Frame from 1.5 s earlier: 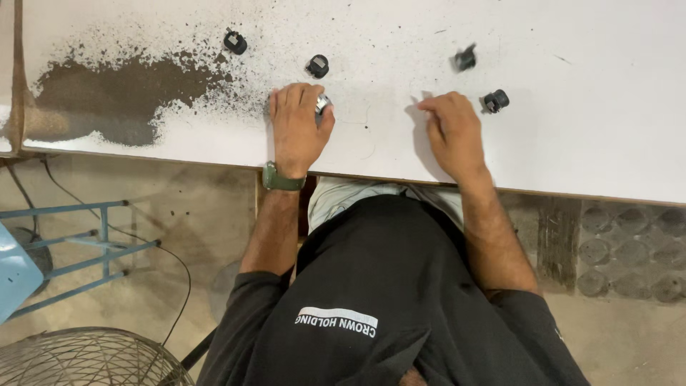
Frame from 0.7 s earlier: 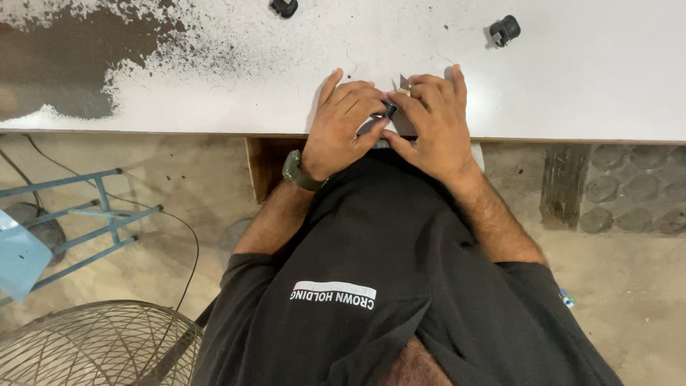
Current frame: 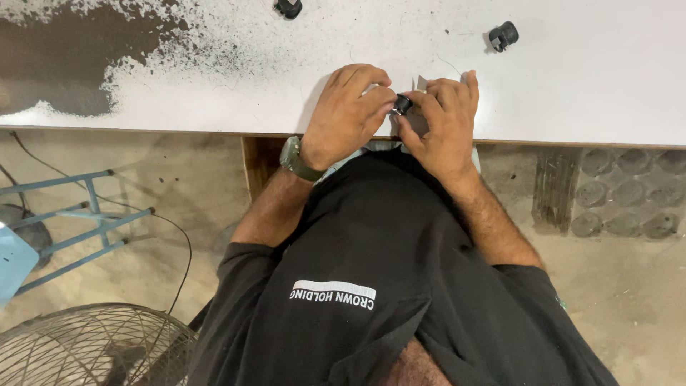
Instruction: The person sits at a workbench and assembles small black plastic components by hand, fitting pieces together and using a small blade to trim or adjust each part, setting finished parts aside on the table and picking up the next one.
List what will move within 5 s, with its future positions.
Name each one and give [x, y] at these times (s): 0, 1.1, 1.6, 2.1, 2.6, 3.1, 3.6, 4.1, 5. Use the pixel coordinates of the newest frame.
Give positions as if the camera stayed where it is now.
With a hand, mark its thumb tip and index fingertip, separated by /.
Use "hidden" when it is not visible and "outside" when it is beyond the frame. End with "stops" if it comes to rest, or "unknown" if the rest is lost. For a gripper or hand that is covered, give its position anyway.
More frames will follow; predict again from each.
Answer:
small blade with taped handle: [422, 85] [427, 87] [428, 86] [432, 108] [405, 120] [405, 123] [407, 126] stops
left hand: [386, 108]/[387, 98] [379, 127]/[379, 112] [384, 121]/[380, 114] [393, 120]/[385, 103] [388, 110]/[385, 102] [384, 109]/[382, 102] [384, 114]/[383, 112] [388, 112]/[388, 106] [383, 111]/[383, 108]
right hand: [399, 118]/[407, 96] [402, 117]/[417, 98] [401, 114]/[418, 95] [422, 118]/[440, 102] [404, 124]/[408, 115] [401, 123]/[407, 116] stops

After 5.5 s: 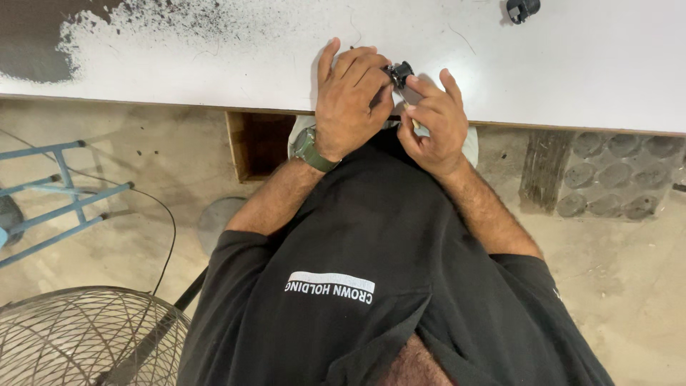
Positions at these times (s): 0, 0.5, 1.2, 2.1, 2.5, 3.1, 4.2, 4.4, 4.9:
small black plastic spool part: [400, 74] [399, 75] [398, 77] [406, 74] [405, 71] [409, 78] [401, 93] [404, 90] [407, 89]
small blade with taped handle: [412, 114] [409, 111] [403, 105] [436, 73] [428, 51] [430, 61] [420, 73] [423, 69] [426, 70]
left hand: [386, 86]/[384, 84] [385, 86]/[385, 85] [385, 86]/[385, 82] [372, 85]/[372, 78] [384, 81]/[385, 59] [386, 83]/[387, 69] [385, 85]/[383, 82] [386, 92]/[385, 90] [385, 96]/[386, 90]
right hand: [408, 108]/[412, 107] [405, 102]/[406, 102] [404, 96]/[403, 97] [439, 86]/[432, 82] [405, 88]/[418, 61] [408, 91]/[422, 71] [402, 107]/[411, 87] [403, 103]/[414, 86] [405, 102]/[418, 83]

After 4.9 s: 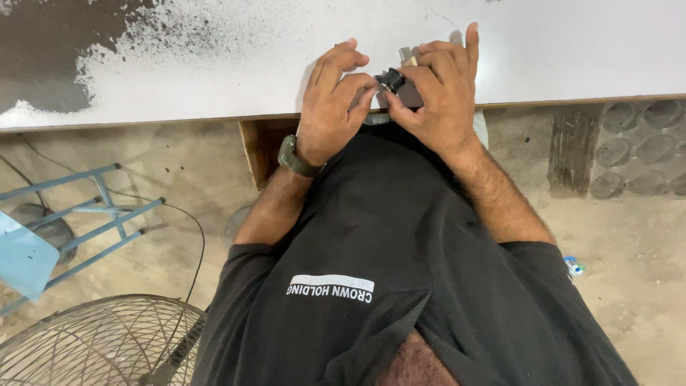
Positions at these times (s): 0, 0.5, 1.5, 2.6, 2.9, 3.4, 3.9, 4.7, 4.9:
small blade with taped handle: [409, 59] [403, 61] [399, 62] [400, 61] [401, 56] [405, 92] [386, 100] stops
left hand: [370, 89]/[369, 84] [377, 90]/[376, 81] [367, 83]/[365, 82] [361, 91]/[357, 88] [362, 91]/[358, 84] [367, 96]/[361, 85] [365, 97]/[357, 94] stops
right hand: [393, 93]/[402, 73] [391, 96]/[397, 78] [390, 99]/[394, 80] [388, 97]/[394, 77] [389, 96]/[393, 72] [403, 110]/[409, 104] [389, 109]/[393, 106] stops

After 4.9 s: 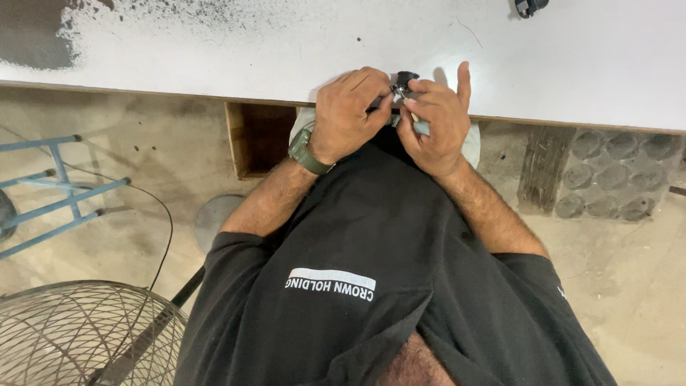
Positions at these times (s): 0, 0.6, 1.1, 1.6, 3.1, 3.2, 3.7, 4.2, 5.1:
small black plastic spool part: [405, 83] [406, 79] [400, 72] [484, 7] stops
small black plastic spool part: hidden hidden hidden hidden [373, 79] [394, 84] [398, 81] [397, 81] [407, 78]
small blade with taped handle: [406, 101] [420, 105] [431, 60] [518, 14] [460, 54] [461, 53] [443, 54] [422, 57] [451, 68]
left hand: [387, 97]/[383, 93] [377, 94]/[374, 86] [342, 68]/[337, 66] [361, 71]/[361, 62] [376, 92]/[377, 53] [404, 96]/[397, 56] [390, 99]/[391, 54] [383, 94]/[382, 81] [389, 105]/[379, 89]
right hand: [408, 107]/[412, 107] [420, 105]/[427, 106] [395, 96]/[421, 70] [483, 36]/[509, 13] [464, 67]/[465, 59] [463, 68]/[463, 61] [433, 86]/[433, 69] [396, 102]/[409, 69] [440, 91]/[448, 82]

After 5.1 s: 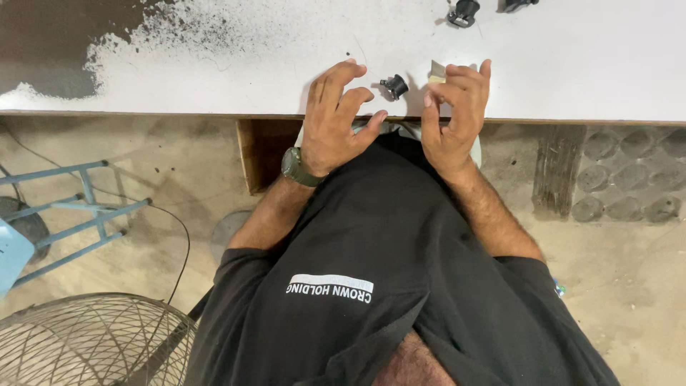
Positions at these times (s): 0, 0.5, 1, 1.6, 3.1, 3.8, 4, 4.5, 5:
small blade with taped handle: [436, 75] [430, 87] [419, 103] [412, 102] [404, 112] stops
left hand: [380, 113]/[368, 98] [382, 102]/[376, 87] [384, 100]/[378, 86] [383, 99]/[378, 87] [378, 99]/[375, 89] [382, 101]/[381, 91] [383, 101]/[381, 91] [379, 101]/[379, 90] [387, 102]/[388, 90]
right hand: [428, 97]/[434, 88] [424, 96]/[441, 87] [417, 107]/[431, 101] [409, 106]/[418, 99] [399, 111]/[404, 104] stops

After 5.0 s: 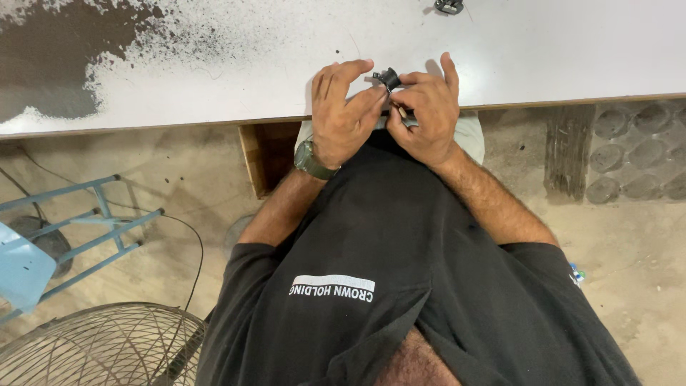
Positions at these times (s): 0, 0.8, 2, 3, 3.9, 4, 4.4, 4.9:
small blade with taped handle: [400, 108] [400, 109] [395, 109] [396, 107] [411, 49] [408, 50] [408, 55] [405, 59]
left hand: [380, 99]/[379, 87] [373, 93]/[372, 86] [371, 96]/[370, 91] [371, 94]/[372, 87] [370, 96]/[367, 89] [370, 94]/[369, 83] [368, 90]/[369, 78] [377, 87]/[378, 77]
right hand: [395, 103]/[397, 97] [395, 103]/[397, 98] [395, 107]/[397, 107] [393, 99]/[392, 100] [394, 94]/[401, 64] [388, 91]/[396, 62] [391, 91]/[397, 67] [388, 98]/[396, 73]

